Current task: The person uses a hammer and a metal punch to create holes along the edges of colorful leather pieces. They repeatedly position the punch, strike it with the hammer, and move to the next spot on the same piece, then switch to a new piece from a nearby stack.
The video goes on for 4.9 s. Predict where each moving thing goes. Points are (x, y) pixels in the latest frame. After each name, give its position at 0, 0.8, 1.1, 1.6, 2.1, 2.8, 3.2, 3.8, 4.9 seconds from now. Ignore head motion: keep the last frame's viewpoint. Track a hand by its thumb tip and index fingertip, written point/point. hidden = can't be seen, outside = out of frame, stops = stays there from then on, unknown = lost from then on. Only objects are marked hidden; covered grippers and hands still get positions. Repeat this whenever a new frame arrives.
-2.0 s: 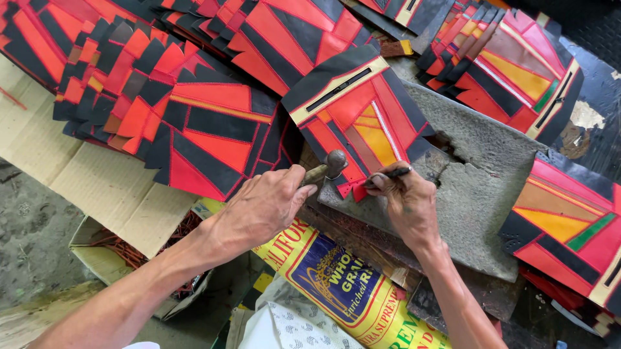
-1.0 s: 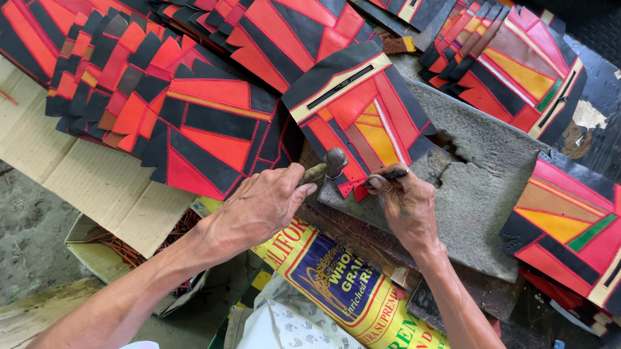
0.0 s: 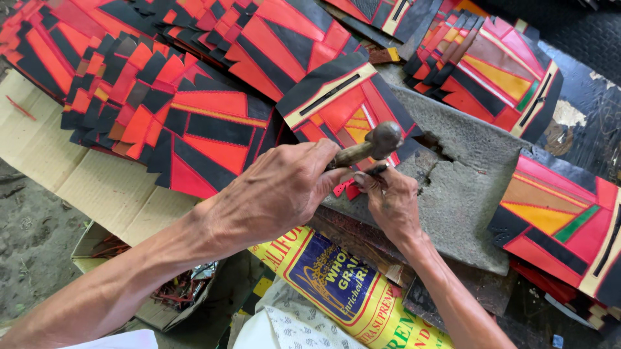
ball-peen hammer with wooden handle: (349, 155) (344, 166) (382, 167) (307, 172) (308, 172) (332, 158) (357, 175) (342, 173) (360, 182)
thin metal hole punch: (372, 173) (366, 177) (371, 179) (378, 183) (375, 183) (366, 185) (370, 184) hidden hidden
left hand: (341, 180)/(326, 168) (346, 185)/(330, 170) (378, 186)/(359, 171) (305, 188)/(288, 183) (306, 187)/(288, 184) (331, 180)/(311, 171) (360, 194)/(340, 179) (335, 194)/(315, 183) (372, 191)/(351, 177)
right hand: (363, 175)/(364, 174) (357, 178)/(358, 173) (362, 189)/(355, 185) (371, 184)/(371, 184) (371, 187)/(370, 187) (359, 188)/(362, 186) (360, 188)/(359, 180) (366, 183)/(368, 171) (360, 186)/(359, 180)

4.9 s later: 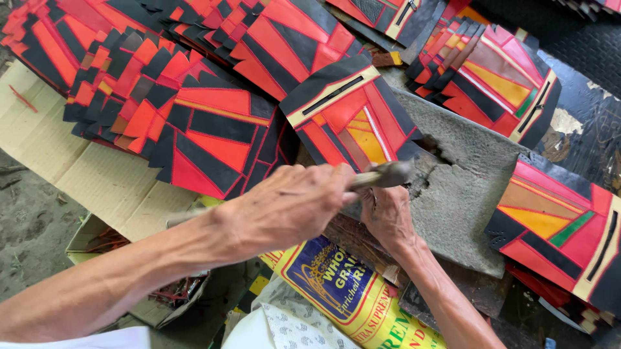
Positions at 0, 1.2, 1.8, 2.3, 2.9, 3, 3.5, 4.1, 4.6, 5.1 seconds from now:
ball-peen hammer with wooden handle: (361, 181) (296, 99) (314, 67) (324, 57) (301, 134) (300, 163) (298, 184) (297, 184) (284, 217) (282, 211)
thin metal hole punch: hidden (459, 228) (422, 206) (383, 173) (378, 176) stops
patchwork leather panel with yellow patch, white stripe and zipper: (350, 123) (332, 160) (350, 133) (346, 128) (350, 124) stops
left hand: (373, 190)/(352, 176) (296, 125)/(289, 109) (315, 97)/(309, 82) (319, 86)/(318, 68) (315, 156)/(313, 137) (317, 180)/(318, 162) (315, 194)/(316, 173) (315, 194)/(316, 175) (308, 221)/(298, 218) (313, 214)/(296, 216)
right hand: (359, 187)/(358, 181) (455, 227)/(446, 222) (423, 204)/(418, 201) (376, 175)/(374, 173) (370, 177)/(369, 174) (370, 177)/(369, 174) (366, 178)/(366, 175) stops

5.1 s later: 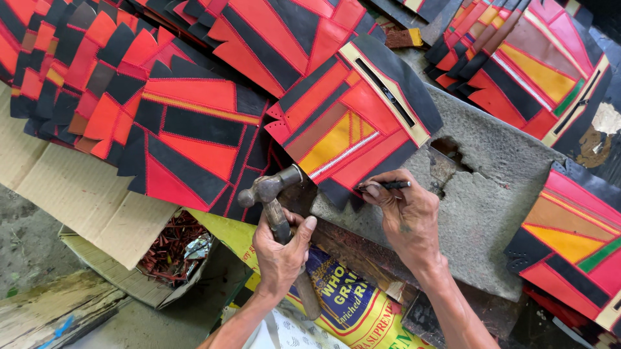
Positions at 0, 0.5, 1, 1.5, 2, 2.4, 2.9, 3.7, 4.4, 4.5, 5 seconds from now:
ball-peen hammer with wooden handle: (277, 217) (276, 218) (277, 218) (277, 215) (273, 197) (303, 196) (302, 198) (302, 197) (362, 207) (338, 196) (310, 180)
left hand: (311, 221)/(293, 222) (311, 222)/(292, 222) (311, 222)/(292, 221) (304, 218)/(292, 220) (289, 208)/(281, 215) (310, 214)/(296, 209) (306, 215)/(296, 207) (304, 215)/(294, 209) (364, 219)/(350, 198) (327, 216)/(311, 200) (306, 199)/(289, 192)

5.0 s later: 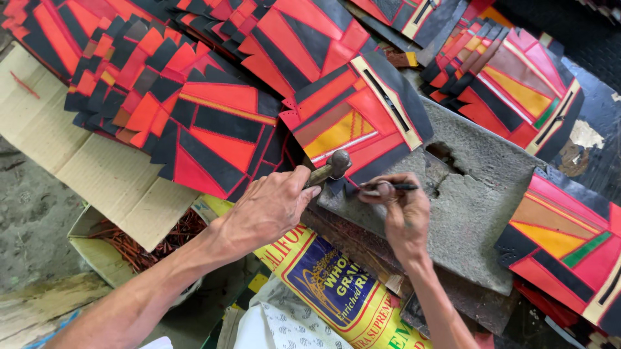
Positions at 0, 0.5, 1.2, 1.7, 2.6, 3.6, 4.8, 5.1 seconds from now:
ball-peen hammer with wooden handle: (318, 175) (316, 172) (309, 165) (317, 171) (339, 170) (350, 171) (292, 147) (307, 138)
thin metal hole punch: (388, 187) (376, 183) (373, 186) (370, 187) (375, 178) hidden (382, 173) (396, 170)
left hand: (314, 192)/(299, 186) (315, 187)/(299, 184) (310, 182)/(290, 182) (318, 190)/(305, 182) (336, 191)/(313, 180) (343, 193)/(321, 180) (316, 160)/(291, 160) (331, 157)/(311, 144)
right hand: (382, 182)/(380, 182) (370, 182)/(368, 181) (365, 188)/(366, 185) (364, 187)/(363, 184) (368, 177)/(372, 177) (374, 178)/(367, 168) (379, 168)/(374, 172) (390, 170)/(386, 168)

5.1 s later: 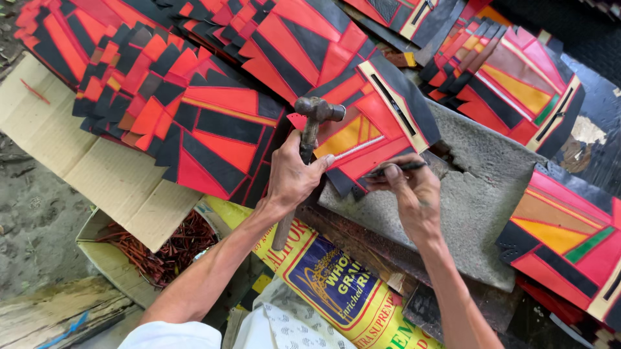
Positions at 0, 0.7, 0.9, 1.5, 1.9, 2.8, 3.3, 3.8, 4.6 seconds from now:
ball-peen hammer with wooden handle: (308, 139) (309, 140) (309, 140) (320, 148) (370, 171) (315, 177) (315, 177) (321, 170) (339, 171)
thin metal hole punch: (396, 169) (373, 168) (373, 169) (370, 172) (371, 175) (372, 182) (372, 182) (368, 181) (377, 178)
left hand: (331, 156)/(311, 144) (333, 159)/(313, 149) (333, 159)/(313, 149) (334, 162)/(315, 156) (371, 179)/(357, 164) (314, 191)/(294, 189) (314, 191)/(292, 189) (323, 185)/(303, 179) (335, 192)/(318, 178)
right hand: (390, 168)/(386, 167) (375, 171)/(366, 171) (373, 171)/(367, 172) (369, 174)/(365, 174) (366, 176)/(365, 175) (365, 183)/(361, 181) (365, 185)/(360, 181) (365, 182)/(360, 178) (364, 179)/(368, 178)

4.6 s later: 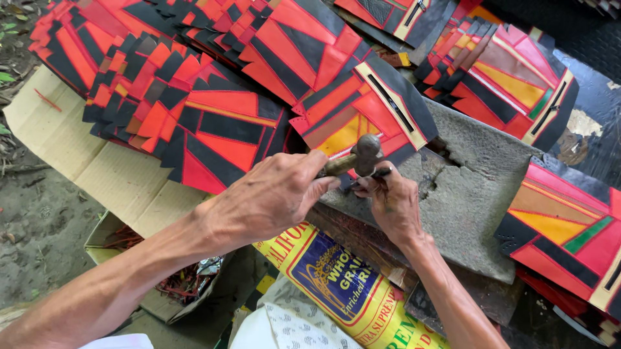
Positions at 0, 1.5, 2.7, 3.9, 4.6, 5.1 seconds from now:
ball-peen hammer with wooden handle: (337, 166) (332, 154) (271, 175) (260, 178) (244, 178) (248, 183)
thin metal hole punch: (376, 175) (375, 175) (370, 236) hidden hidden (585, 146)
patchwork leather panel with yellow patch, white stripe and zipper: (364, 124) (364, 124) (364, 124) (359, 169) (583, 246) (590, 233)
left hand: (333, 187)/(316, 174) (330, 174)/(314, 163) (292, 171)/(285, 170) (277, 184)/(268, 181) (264, 181)/(256, 175) unknown
right hand: (363, 176)/(367, 176) (368, 174)/(370, 175) (366, 230)/(350, 240) (399, 170)/(397, 168) (585, 312)/(581, 321) (552, 146)/(574, 160)

